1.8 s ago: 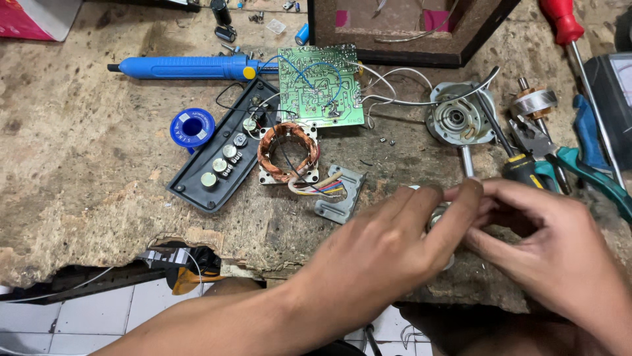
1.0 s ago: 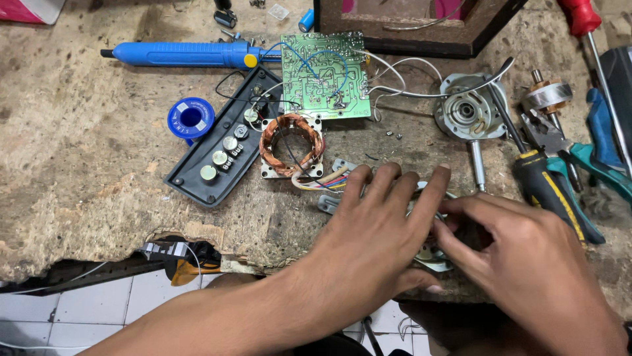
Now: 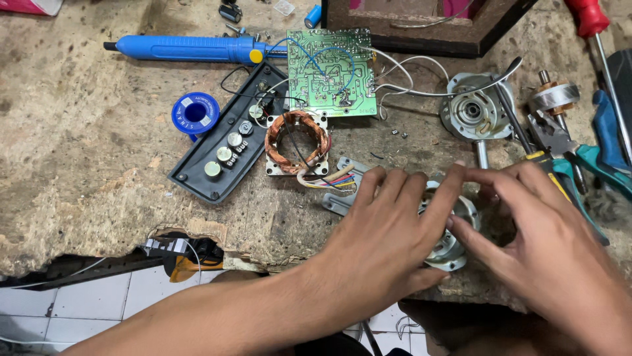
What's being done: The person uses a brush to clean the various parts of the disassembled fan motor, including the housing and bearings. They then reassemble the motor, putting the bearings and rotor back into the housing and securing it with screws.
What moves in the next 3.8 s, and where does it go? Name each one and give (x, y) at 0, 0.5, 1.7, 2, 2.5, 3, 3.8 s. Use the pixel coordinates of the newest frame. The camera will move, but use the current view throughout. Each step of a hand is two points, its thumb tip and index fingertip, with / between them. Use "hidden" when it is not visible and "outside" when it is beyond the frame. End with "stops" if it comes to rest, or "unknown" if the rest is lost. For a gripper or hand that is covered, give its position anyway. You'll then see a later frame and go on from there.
silver slotted motor end cover: (441, 225) (476, 216) (491, 216) (492, 218) (488, 210) (493, 209) (487, 220)
left hand: (442, 279)/(458, 166) (480, 278)/(502, 157) (459, 225)/(476, 187) (448, 231)/(474, 191) (451, 224)/(476, 183) (453, 231)/(478, 186) (420, 244)/(447, 213)
right hand: (460, 228)/(471, 173) (479, 217)/(478, 168) (490, 221)/(512, 184) (486, 221)/(512, 184) (490, 214)/(514, 180) (493, 215)/(516, 176) (508, 244)/(518, 198)

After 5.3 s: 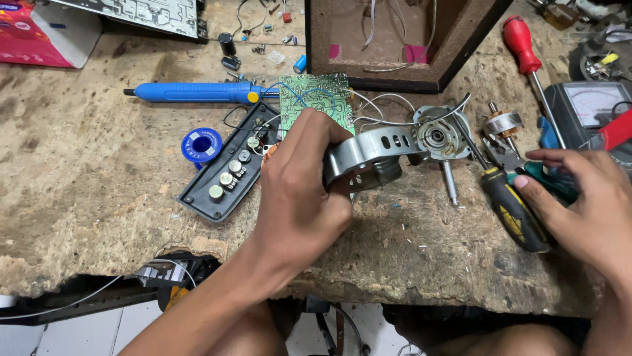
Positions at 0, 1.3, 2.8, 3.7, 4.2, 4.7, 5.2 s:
silver slotted motor end cover: (371, 158) (146, 88) (435, 149) (461, 246) (432, 223) (442, 221) (443, 221)
blue solder wire spool: (201, 145) (176, 143) (410, 209) (410, 209) hidden hidden hidden
left hand: (334, 193)/(337, 160) (135, 94)/(101, 103) (384, 142)/(388, 149) (454, 274)/(454, 267) (442, 304)/(453, 173) (450, 277)/(434, 186) (460, 261)/(445, 187)
right hand: (521, 181)/(533, 156) (231, 151)/(234, 142) (445, 211)/(439, 170) (485, 256)/(476, 213) (450, 227)/(452, 194) (456, 225)/(456, 193) (455, 225)/(457, 203)

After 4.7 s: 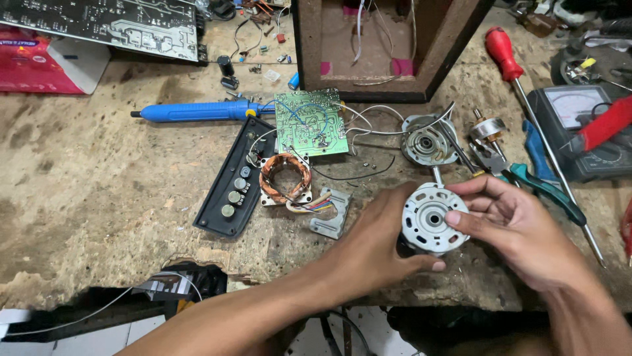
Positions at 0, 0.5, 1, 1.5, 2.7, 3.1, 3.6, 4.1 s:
black and yellow screwdriver: (476, 173) (476, 173) (476, 173) (476, 173) (476, 173) (476, 173) (603, 204) (527, 152)
left hand: (442, 271)/(424, 187) (450, 255)/(434, 187) (447, 252)/(432, 189) (450, 252)/(430, 189) (450, 254)/(422, 187) (452, 252)/(423, 188) (449, 251)/(419, 184) (452, 244)/(426, 184)
right hand: (449, 223)/(448, 193) (448, 223)/(449, 203) (443, 220)/(449, 206) (436, 221)/(434, 202) (485, 203)/(473, 179) (495, 230)/(514, 206) (621, 176)/(616, 158) (583, 102)/(607, 120)

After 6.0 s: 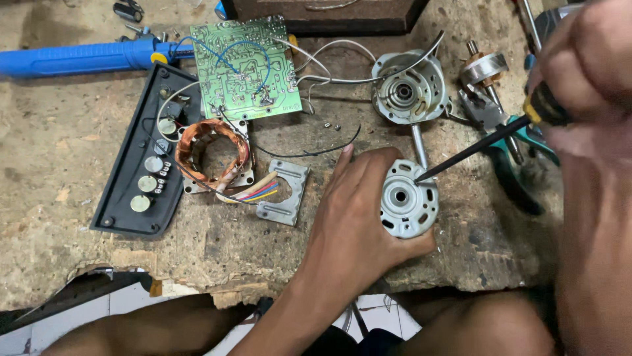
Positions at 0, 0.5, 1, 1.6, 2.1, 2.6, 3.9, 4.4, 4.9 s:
silver slotted motor end cover: (405, 199) (399, 193) (412, 193) (413, 194) (408, 192) (407, 192) (403, 195) (396, 190) (406, 203)
black and yellow screwdriver: (531, 117) (565, 114) (596, 111) (554, 96) hidden hidden hidden (512, 145) (608, 230)
left hand: (430, 233)/(402, 157) (424, 225)/(394, 153) (435, 224)/(412, 151) (435, 223)/(411, 150) (435, 226)/(404, 151) (434, 226)/(403, 151) (426, 234)/(393, 155) (419, 224)/(388, 151) (427, 254)/(400, 166)

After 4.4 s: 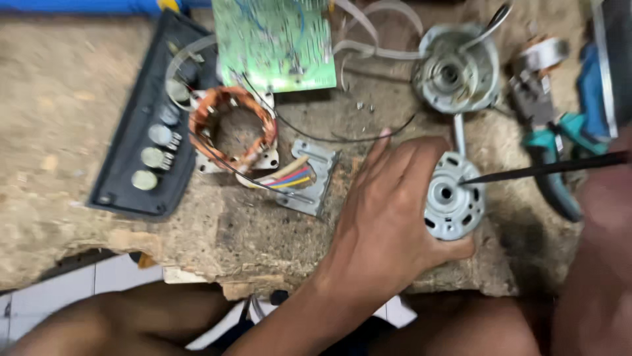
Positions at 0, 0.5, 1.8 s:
silver slotted motor end cover: (450, 196) (465, 213) (457, 222)
black and yellow screwdriver: (607, 160) outside outside
left hand: (471, 237)/(449, 150) (476, 271)/(470, 172) (468, 280)/(466, 185)
right hand: (629, 98)/(610, 111) outside unknown

